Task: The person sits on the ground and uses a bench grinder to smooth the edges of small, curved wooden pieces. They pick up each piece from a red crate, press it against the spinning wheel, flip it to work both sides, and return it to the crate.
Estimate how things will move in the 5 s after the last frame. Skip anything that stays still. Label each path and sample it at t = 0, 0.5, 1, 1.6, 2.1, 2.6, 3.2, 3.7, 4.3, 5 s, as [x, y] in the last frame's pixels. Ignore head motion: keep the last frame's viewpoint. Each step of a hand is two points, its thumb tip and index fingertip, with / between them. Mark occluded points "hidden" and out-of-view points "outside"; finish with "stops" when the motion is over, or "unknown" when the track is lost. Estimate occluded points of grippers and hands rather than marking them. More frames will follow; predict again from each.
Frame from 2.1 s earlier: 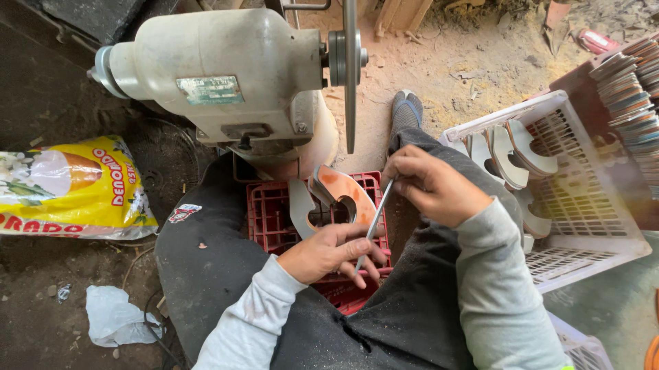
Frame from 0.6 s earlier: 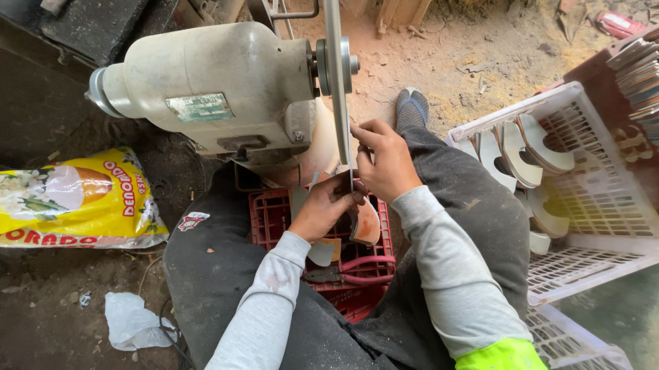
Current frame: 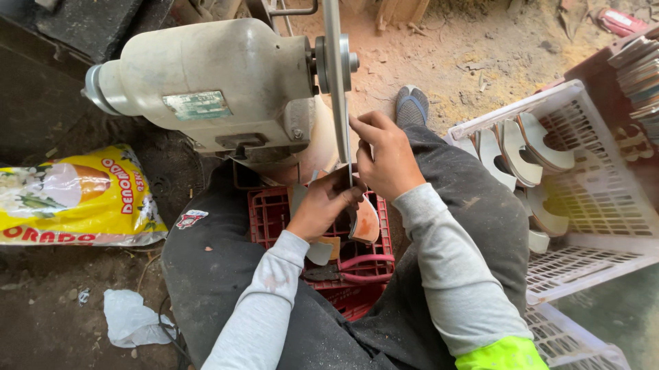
curved grey wooden piece: [350, 171] [361, 162] [351, 166] [354, 168] [352, 172] [361, 164] [363, 195] [371, 194] [350, 170] [350, 178]
left hand: [359, 191]/[362, 175] [363, 206]/[359, 180] [356, 181]/[361, 185] [361, 192]/[364, 180] [359, 211]/[363, 208] [365, 206]/[370, 194] [373, 241]/[369, 231] [373, 245]/[348, 183] [376, 192]/[369, 171] [379, 206]/[364, 180]
right hand: [366, 144]/[351, 119] [376, 157]/[364, 143] [367, 143]/[347, 114] [371, 149]/[354, 119] [371, 171]/[352, 144] [377, 161]/[362, 140] [379, 209]/[358, 180] [388, 185]/[382, 170] [370, 150]/[349, 119] [368, 155]/[350, 136]

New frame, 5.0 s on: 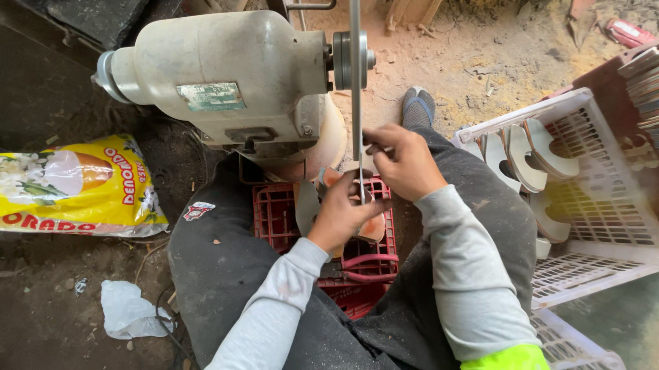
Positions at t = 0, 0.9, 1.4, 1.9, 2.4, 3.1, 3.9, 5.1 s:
curved grey wooden piece: [361, 175] [362, 177] [360, 176] [359, 175] [364, 195] [370, 213] [349, 198] [371, 209]
curved grey wooden piece: [306, 208] [306, 208] [306, 208] [306, 208] [306, 208] [306, 208] [306, 208] [331, 261]
left hand: [390, 203]/[374, 177] [389, 207]/[372, 178] [376, 223]/[350, 188] [384, 202]/[376, 175] [347, 233]/[338, 194] [351, 223]/[364, 244] [330, 223]/[329, 216] [306, 213]/[306, 218]
right hand: [380, 152]/[363, 132] [379, 153]/[362, 131] [390, 179]/[372, 167] [380, 157]/[360, 134] [399, 193]/[382, 184] [390, 214]/[381, 183] [365, 198]/[361, 181] [331, 278]/[332, 239]

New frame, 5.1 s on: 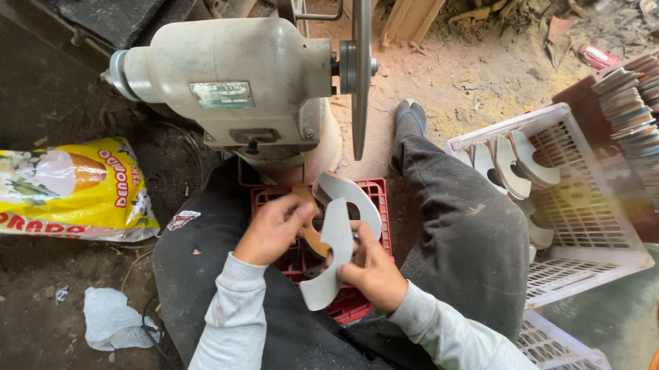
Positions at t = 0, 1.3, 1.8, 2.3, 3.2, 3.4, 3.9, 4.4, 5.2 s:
curved grey wooden piece: [337, 252] [366, 155] [364, 159] [366, 159] [364, 157] [363, 157] [374, 161] [368, 159] [391, 196]
left hand: [311, 207]/[310, 213] [376, 201]/[370, 181] [375, 187]/[372, 172] [377, 187]/[375, 172] [376, 180]/[375, 171] [375, 180]/[375, 176] [377, 208]/[370, 184] [378, 187]/[378, 183] [385, 226]/[360, 176]
right hand: [337, 268]/[336, 232] [389, 153]/[371, 137] [387, 138]/[368, 108] [388, 139]/[373, 114] [381, 140]/[367, 114] [380, 144]/[365, 116] [395, 159]/[380, 148] [384, 152]/[371, 119] [402, 176]/[400, 169]

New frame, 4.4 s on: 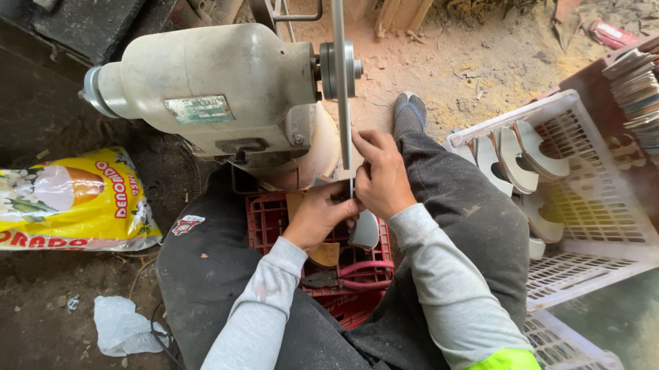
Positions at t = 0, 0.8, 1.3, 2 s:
curved grey wooden piece: [351, 175] [375, 214] [355, 155] [355, 182]
left hand: [363, 203]/[365, 197] [372, 245]/[344, 193] [363, 195]/[371, 190] [367, 222]/[359, 200]
right hand: [370, 166]/[353, 131] [388, 192]/[387, 183] [373, 144]/[359, 138] [382, 178]/[363, 174]

